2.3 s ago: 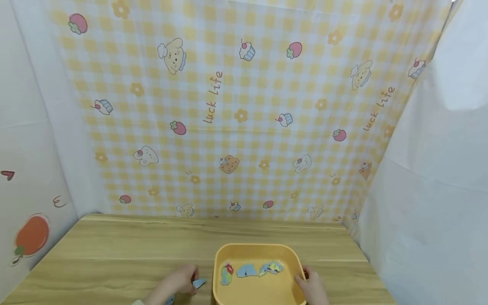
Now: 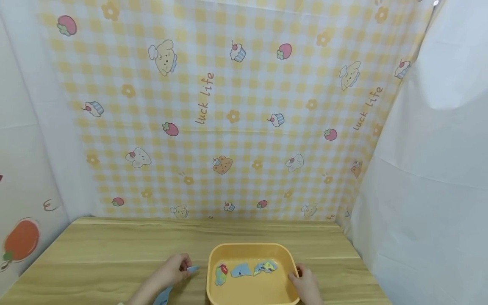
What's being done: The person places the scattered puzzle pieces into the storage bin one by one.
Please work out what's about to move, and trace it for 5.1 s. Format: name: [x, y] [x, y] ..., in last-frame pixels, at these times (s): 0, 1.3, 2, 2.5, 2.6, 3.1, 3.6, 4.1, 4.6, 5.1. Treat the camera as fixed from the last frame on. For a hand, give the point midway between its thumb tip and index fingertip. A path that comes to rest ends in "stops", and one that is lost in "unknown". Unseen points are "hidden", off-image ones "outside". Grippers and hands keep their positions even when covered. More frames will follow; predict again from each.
small blue triangular puzzle piece: [193, 269] [200, 258] [209, 254] [216, 253] [218, 253] [227, 253] [233, 252] [237, 253] [242, 254] [247, 255]
left hand: [186, 276] [194, 264] [205, 259] [212, 258] [214, 258] [222, 258] [228, 257] [233, 256] [237, 255] [241, 258]

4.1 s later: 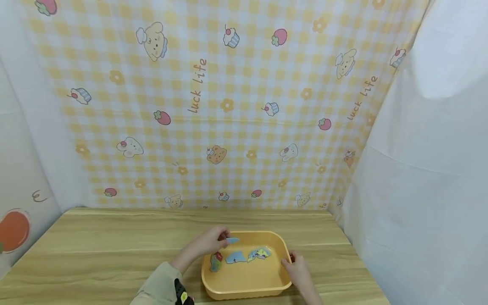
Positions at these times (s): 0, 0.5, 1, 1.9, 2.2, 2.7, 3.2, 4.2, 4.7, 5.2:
small blue triangular puzzle piece: [232, 241] [236, 241] [241, 243] [254, 247] [258, 248] [261, 250] [265, 254] [264, 265] stops
left hand: [227, 244] [231, 243] [235, 245] [248, 250] [251, 250] [255, 252] [258, 255] [258, 264] stops

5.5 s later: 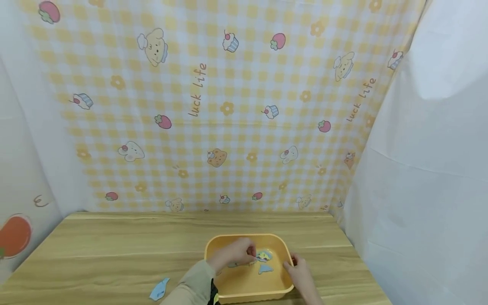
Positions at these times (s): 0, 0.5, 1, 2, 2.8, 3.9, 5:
left hand: [252, 262] [239, 261] [235, 261] [229, 256] [220, 246] [201, 243] [166, 261]

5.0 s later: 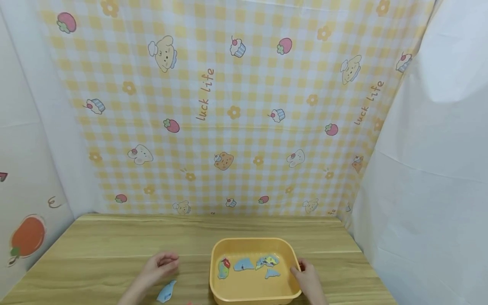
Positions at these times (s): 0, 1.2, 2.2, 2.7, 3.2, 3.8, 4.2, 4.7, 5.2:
larger blue curved puzzle piece: [166, 292] [166, 292] [168, 289] hidden hidden [176, 285] [180, 280] [184, 277] [190, 271]
left hand: [173, 264] [163, 286] [168, 294] unknown

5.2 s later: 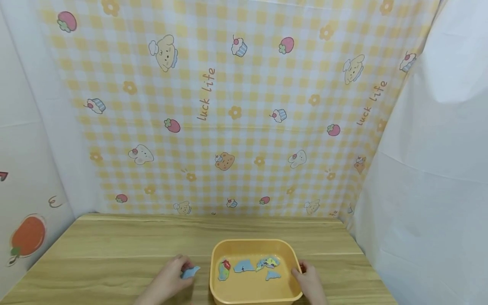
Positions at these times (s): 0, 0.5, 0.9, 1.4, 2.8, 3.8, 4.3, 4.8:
larger blue curved puzzle piece: [190, 272] [201, 266] [212, 263] [220, 261] [240, 261] [247, 263] [253, 266] [258, 267]
left hand: [189, 278] [201, 272] [211, 269] [220, 267] [239, 267] [246, 270] [250, 271] [254, 274]

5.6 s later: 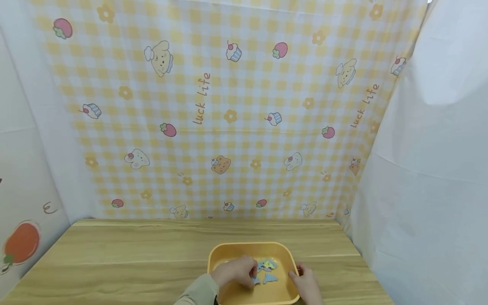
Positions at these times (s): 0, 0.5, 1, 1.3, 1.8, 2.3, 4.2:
left hand: [250, 286] [250, 287] [247, 284] [243, 280] [231, 275] [220, 265] unknown

